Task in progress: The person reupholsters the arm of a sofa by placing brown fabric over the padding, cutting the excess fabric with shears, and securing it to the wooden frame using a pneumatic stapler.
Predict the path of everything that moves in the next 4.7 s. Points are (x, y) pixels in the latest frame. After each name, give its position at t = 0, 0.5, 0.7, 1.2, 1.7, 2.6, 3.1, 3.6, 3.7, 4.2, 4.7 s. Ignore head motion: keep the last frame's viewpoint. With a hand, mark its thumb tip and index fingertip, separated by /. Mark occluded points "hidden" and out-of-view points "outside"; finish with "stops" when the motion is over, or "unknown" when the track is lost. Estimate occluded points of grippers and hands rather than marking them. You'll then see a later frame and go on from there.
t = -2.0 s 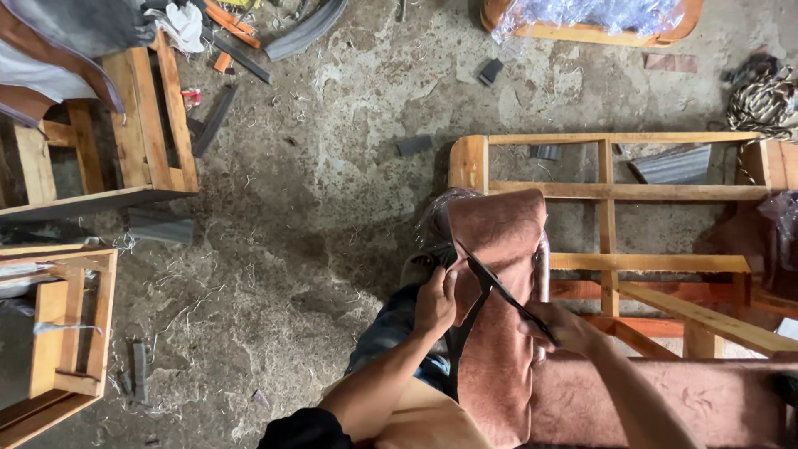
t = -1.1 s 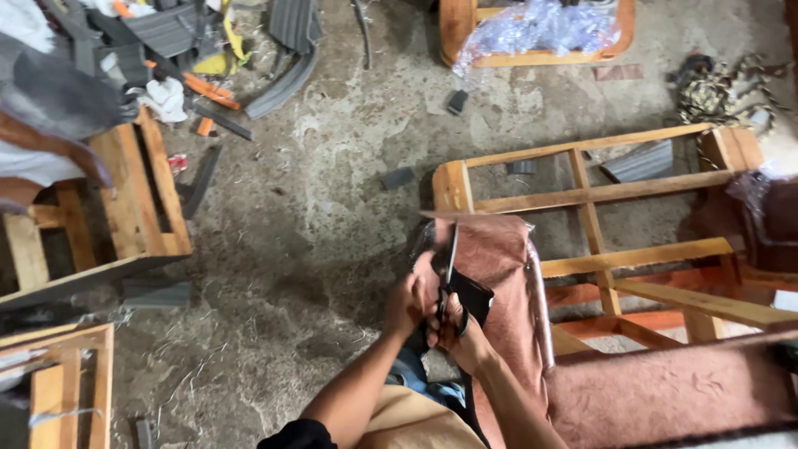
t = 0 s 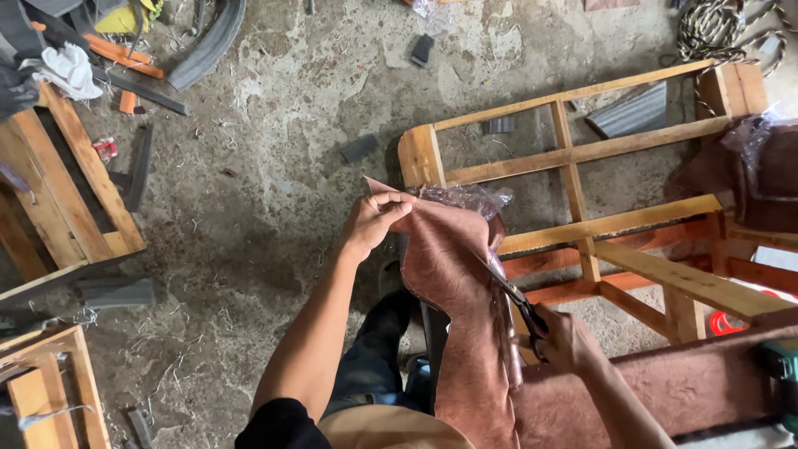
black-handled shears: (519, 299) (535, 283) (533, 275) (499, 252) (473, 245) (438, 395) (425, 397) (391, 364) (392, 356) (389, 360) (377, 322)
brown fabric panel: (471, 324) (475, 321) (471, 319) (464, 321) (460, 332) (432, 344) (454, 342) (443, 327) (435, 318) (429, 287) (421, 282)
brown fabric offcut: hidden hidden hidden hidden (464, 192) (213, 121) stops
left hand: (409, 206)/(413, 202) (416, 209)/(422, 204) (421, 211)/(426, 205) (432, 210)/(438, 205) (417, 196)/(426, 190) (439, 267)/(435, 269) (463, 289)/(469, 289) (454, 262)/(481, 266) (450, 258)/(480, 263) (449, 249)/(466, 262) (432, 239)/(461, 259)
right hand: (521, 332)/(542, 330) (542, 316)/(543, 281) (553, 300)/(563, 289) (536, 274)/(548, 257) (525, 268)/(534, 240) (465, 406)/(459, 416) (434, 405)/(419, 410) (373, 374)/(402, 393) (370, 368)/(390, 399) (385, 359)/(429, 373) (381, 321)/(411, 339)

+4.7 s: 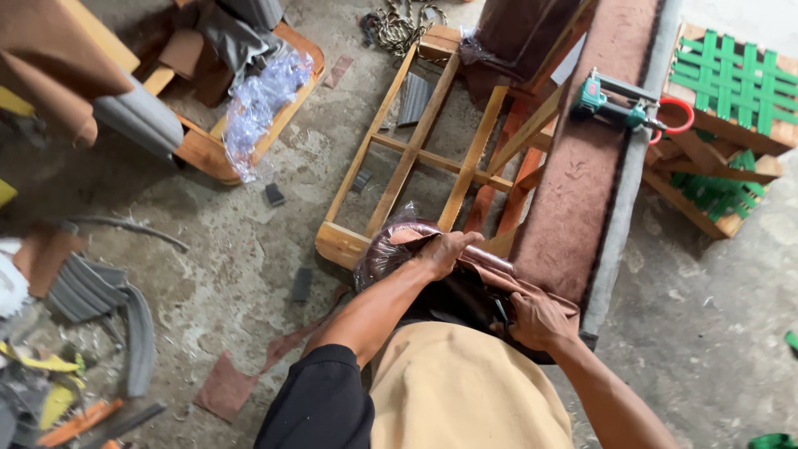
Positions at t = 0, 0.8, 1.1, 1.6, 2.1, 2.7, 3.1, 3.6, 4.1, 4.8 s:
black-handled shears: (504, 314) (492, 316) (484, 338) (443, 309) (437, 290) (497, 339) (608, 258) (614, 226) stops
brown fabric panel: (486, 272) (484, 272) (475, 277) (475, 269) (476, 265) (486, 261) (497, 262) (499, 243) stops
left hand: (452, 253)/(481, 240) (391, 253)/(392, 229) (380, 293)/(375, 271) (424, 257)/(425, 259) (425, 258)/(423, 261) (421, 263)/(417, 257) (401, 251)/(396, 256) (421, 230)/(413, 238) (445, 241)/(451, 227) (439, 250)/(437, 251)
right hand: (496, 327)/(521, 312) (487, 331)/(508, 324) (483, 364)/(500, 375) (455, 318)/(448, 349) (436, 298)/(434, 324) (486, 348)/(492, 369) (589, 282)/(608, 284) (468, 259)/(463, 251) (462, 251)/(457, 239) (466, 250)/(465, 243)

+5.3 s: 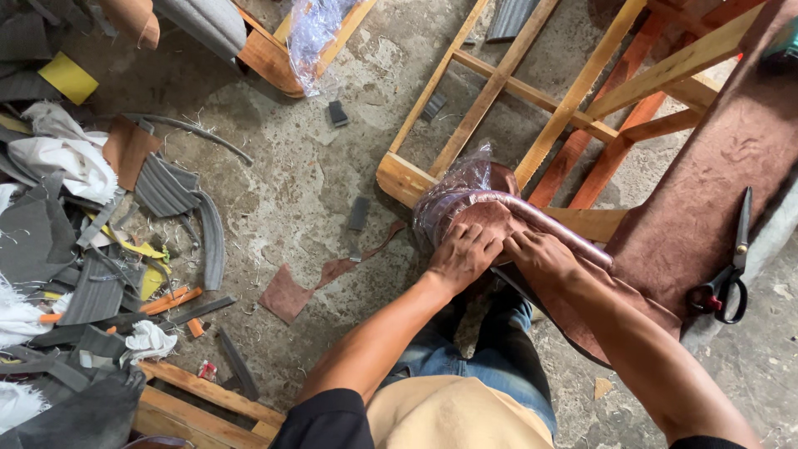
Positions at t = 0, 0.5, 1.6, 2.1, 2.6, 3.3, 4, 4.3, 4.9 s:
green pneumatic stapler: (784, 46) (784, 46) outside hidden hidden (555, 284) (550, 268) (581, 268) (620, 287)
brown fabric panel: (555, 274) (557, 276) (577, 276) (569, 240) (592, 273) (644, 286) (638, 264) (655, 280) (561, 274)
red coiled air hose: hidden hidden outside hidden hidden (740, 385) (750, 338) (752, 358) (759, 349)
left hand: (485, 248)/(494, 239) (489, 255)/(482, 259) (481, 260)/(480, 245) (494, 254)/(494, 235) (495, 253)/(494, 243) (519, 264)/(520, 250) (527, 266)/(531, 244) (522, 267)/(525, 249) (526, 242)/(514, 214)
right hand: (516, 255)/(510, 241) (524, 260)/(516, 249) outside unknown

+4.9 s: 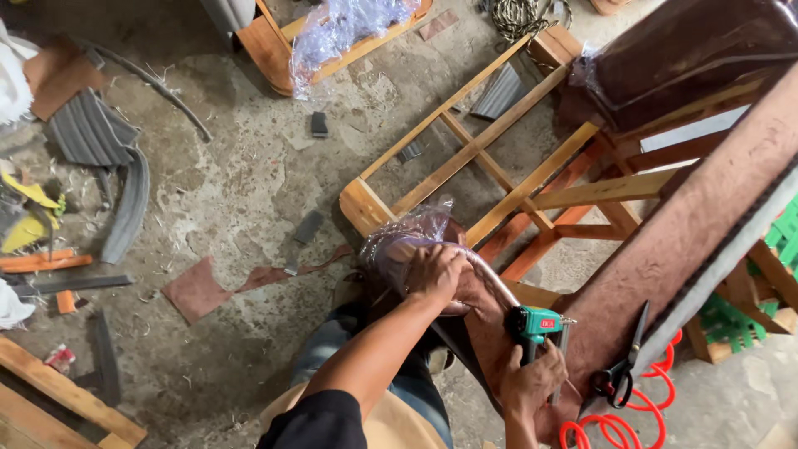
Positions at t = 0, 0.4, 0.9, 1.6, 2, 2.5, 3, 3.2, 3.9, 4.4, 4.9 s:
green pneumatic stapler: (536, 343) (551, 344) (551, 344) (551, 344) (551, 344) (570, 343) (528, 309) (526, 310) (514, 309) (510, 305) (581, 366)
brown fabric panel: (489, 322) (481, 324) (484, 320) (491, 317) (489, 320) (516, 328) (523, 319) (516, 322) (512, 329) (511, 339) (520, 348)
red coiled air hose: (630, 412) (663, 412) (663, 412) (663, 412) (663, 412) (646, 431) (644, 396) (628, 405) (620, 407) (617, 402) (664, 409)
left hand: (469, 285)/(465, 259) (452, 260)/(452, 263) (459, 272)/(455, 259) (450, 262)/(447, 259) (448, 266)/(446, 243) (469, 268)/(465, 248) (476, 274)/(473, 252) (477, 274)/(473, 253) (475, 270)/(472, 252) (469, 268)/(470, 250) (459, 293)/(457, 287)
right hand: (515, 345)/(541, 338) (467, 283)/(466, 263) (465, 266)/(467, 260) (460, 258)/(475, 250) (508, 294)/(526, 287) (554, 354)/(571, 359) (540, 306)/(526, 318) (535, 308)/(518, 309) (520, 309)/(510, 308) (517, 310)/(509, 315) (558, 375)/(579, 369)

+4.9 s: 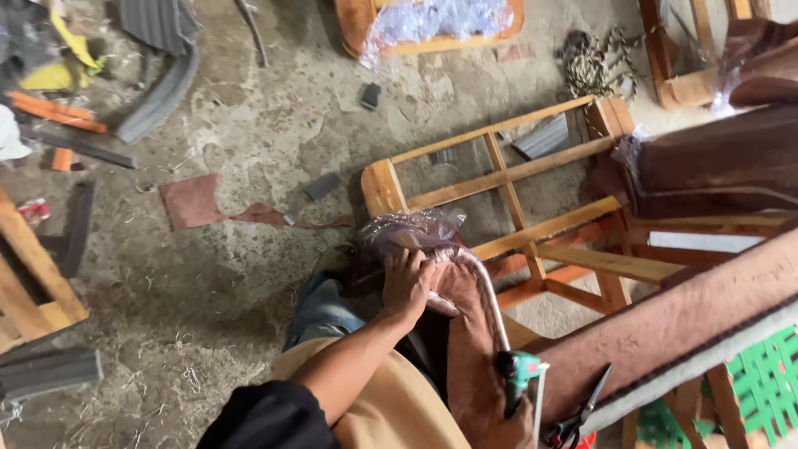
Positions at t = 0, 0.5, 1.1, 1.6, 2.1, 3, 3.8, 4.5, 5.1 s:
black-handled shears: (585, 412) (585, 412) (585, 412) (574, 413) (522, 362) (407, 287) (508, 351) (590, 400) (590, 400)
green pneumatic stapler: (520, 389) (500, 378) stops
brown fabric panel: (471, 343) (480, 334) (474, 326) (449, 333) (455, 327) (454, 320) (459, 317) (452, 332) (474, 324)
red coiled air hose: (583, 442) hidden hidden outside outside outside outside outside hidden
left hand: (433, 273)/(433, 268) (436, 263)/(441, 256) (415, 259)/(410, 251) (389, 253)/(386, 245) (404, 251)/(398, 249) (399, 244)/(397, 246) (368, 208)/(361, 197) (408, 247)/(404, 248) (435, 258)/(428, 258)
right hand: (496, 388)/(518, 389) (488, 286)/(486, 272) (561, 344)/(567, 338) (544, 384)/(557, 377) (489, 373)/(484, 374) (391, 303)/(382, 319) (496, 346)/(488, 345) (485, 297)/(486, 283) (439, 256)/(437, 246)

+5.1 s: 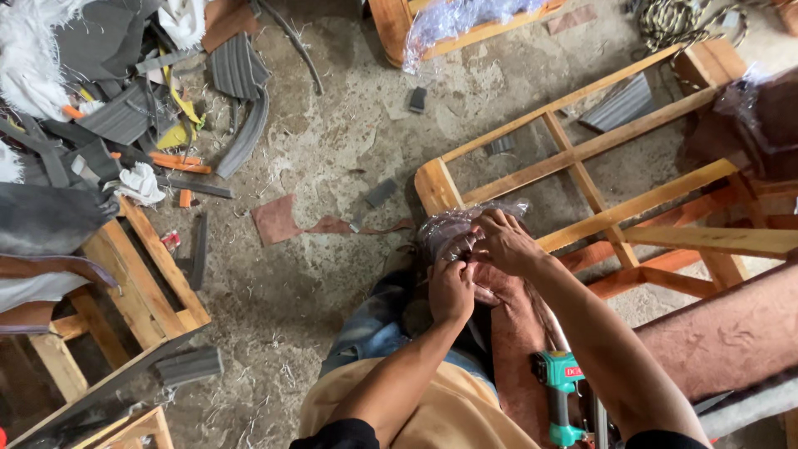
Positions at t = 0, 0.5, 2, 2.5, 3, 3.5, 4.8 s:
green pneumatic stapler: (567, 394) (567, 394) (605, 398) (549, 296) (535, 289) (535, 288) (520, 337)
brown fabric panel: (516, 334) (522, 333) (542, 353) (543, 380) (533, 374) (535, 382) (565, 328)
red coiled air hose: hidden hidden outside (638, 427) (607, 407) (615, 424) (616, 379)
left hand: (470, 267)/(464, 266) (471, 268)/(467, 262) (489, 285)/(466, 252) (498, 277)/(475, 243) (495, 276)/(474, 242) (498, 279)/(479, 243) (518, 298)/(526, 256)
right hand: (473, 264)/(471, 254) (477, 264)/(471, 254) (585, 417)/(604, 412) (545, 308)/(553, 322) (529, 298)/(535, 306) (531, 302)/(534, 312) (535, 328)/(520, 335)

